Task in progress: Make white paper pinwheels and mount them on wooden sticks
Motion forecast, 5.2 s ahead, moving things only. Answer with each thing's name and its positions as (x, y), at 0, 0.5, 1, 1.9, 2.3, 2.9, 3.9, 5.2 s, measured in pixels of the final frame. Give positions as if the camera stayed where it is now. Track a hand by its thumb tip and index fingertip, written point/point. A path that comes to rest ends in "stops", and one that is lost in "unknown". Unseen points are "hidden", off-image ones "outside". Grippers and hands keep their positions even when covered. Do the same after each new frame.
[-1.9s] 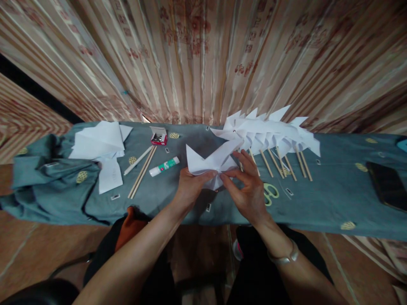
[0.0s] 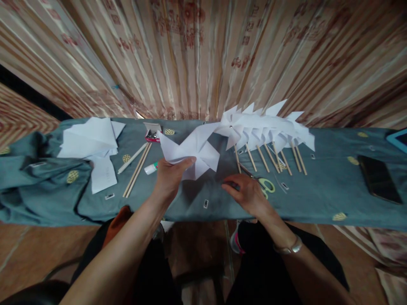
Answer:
white paper pinwheel: (194, 153) (197, 156) (197, 157) (210, 165) (210, 167) stops
left hand: (197, 158)/(192, 154) (200, 160)/(195, 157) (200, 161)/(194, 153) (212, 171)/(210, 165) (214, 173)/(211, 167) (214, 174)/(210, 168) (212, 175)/(210, 169) (213, 179)/(212, 171)
right hand: (224, 185)/(223, 183) (220, 185)/(220, 189) (225, 188)/(223, 195) (220, 179)/(217, 179) (220, 177)/(217, 179) stops

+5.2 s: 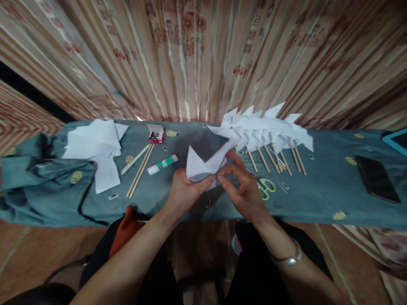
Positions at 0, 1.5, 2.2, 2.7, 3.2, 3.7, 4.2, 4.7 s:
white paper pinwheel: (211, 169) (208, 178) (206, 176) (207, 177) stops
left hand: (216, 178)/(214, 170) (212, 182)/(205, 175) (209, 177)/(204, 174) (210, 178)/(205, 173) stops
right hand: (219, 177)/(219, 178) (211, 183)/(210, 178) (210, 179)/(207, 174) (211, 181)/(208, 174) (213, 180)/(210, 174) (214, 181)/(211, 175) (214, 179)/(211, 174) (212, 181)/(212, 180)

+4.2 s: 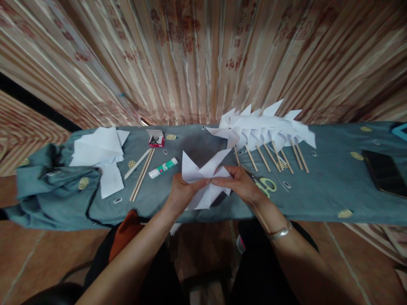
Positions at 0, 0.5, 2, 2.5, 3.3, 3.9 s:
white paper pinwheel: (208, 179) (207, 181) (192, 183) (206, 176) (197, 193) (213, 185)
wooden stick: (144, 175) (144, 175) (144, 175) (147, 164) (166, 174) (195, 191)
left hand: (212, 181)/(206, 175) (211, 184)/(206, 176) (193, 188)/(191, 179) (146, 170)/(149, 167) (170, 177)/(171, 174) (197, 190)/(201, 188)
right hand: (211, 182)/(209, 177) (210, 184)/(211, 182) (196, 184)/(197, 182) (210, 176)/(210, 173) (204, 194)/(201, 191) (228, 179)/(217, 178)

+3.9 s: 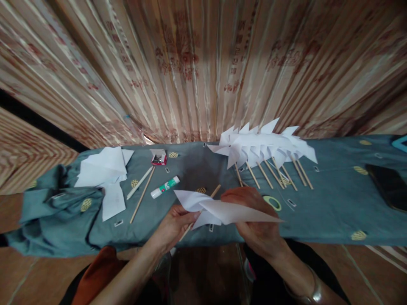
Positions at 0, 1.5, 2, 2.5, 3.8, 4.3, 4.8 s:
white paper pinwheel: (216, 210) (219, 220) stops
wooden stick: (198, 215) (210, 210) (208, 213) (210, 212) (208, 212) (208, 212) hidden
left hand: (200, 214)/(204, 210) (194, 222)/(191, 223) (193, 223)/(195, 225) (195, 223)/(196, 223) (193, 222)/(195, 224) (196, 223)/(194, 232) unknown
right hand: (231, 204)/(220, 203) (227, 220)/(221, 208) (227, 220)/(218, 206) (224, 216)/(221, 207) stops

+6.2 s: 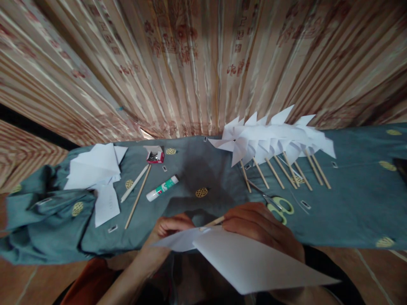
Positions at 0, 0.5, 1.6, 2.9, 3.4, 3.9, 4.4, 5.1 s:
white paper pinwheel: (222, 247) (217, 222) (202, 214) (210, 222) stops
wooden stick: (211, 225) hidden (189, 285) (207, 287) (210, 288) (214, 287) (217, 287) (199, 274)
right hand: (229, 240)/(225, 227) (226, 218)/(223, 219) (201, 215)/(206, 210) (211, 223)/(218, 211) stops

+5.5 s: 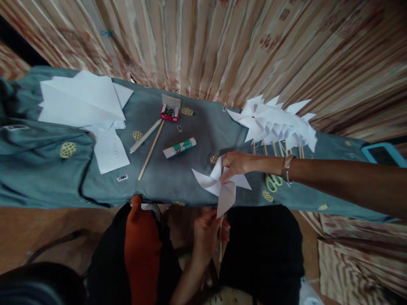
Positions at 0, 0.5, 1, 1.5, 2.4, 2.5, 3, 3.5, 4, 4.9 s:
white paper pinwheel: (222, 181) (223, 182) (234, 179) (243, 134) (260, 93) (254, 93) (266, 121) (269, 117) (271, 115) (269, 122)
wooden stick: (221, 225) (221, 228) (227, 229) (239, 204) (242, 150) (240, 151) (242, 165) (243, 154) (243, 152) (240, 158)
metal thumbtack: hidden hidden (235, 178) (243, 134) (261, 91) (255, 92) (266, 121) (265, 116) (264, 116) (265, 122)
left hand: (226, 213)/(227, 222) (227, 216)/(227, 217) (234, 220)/(231, 217) (245, 195)/(240, 186) (249, 149)/(244, 144) (246, 148)/(242, 144) (247, 166)/(243, 163) (244, 163)/(241, 159) (245, 161)/(242, 156) (240, 166)/(239, 161)
right hand: (222, 183)/(224, 178) (224, 185)/(228, 180) (250, 164)/(243, 164) (293, 157)/(280, 151) (241, 153)/(233, 153) (240, 155)/(233, 155) (305, 137)/(298, 128) (287, 140)/(278, 148) (275, 149)/(265, 156) (299, 142)/(289, 139)

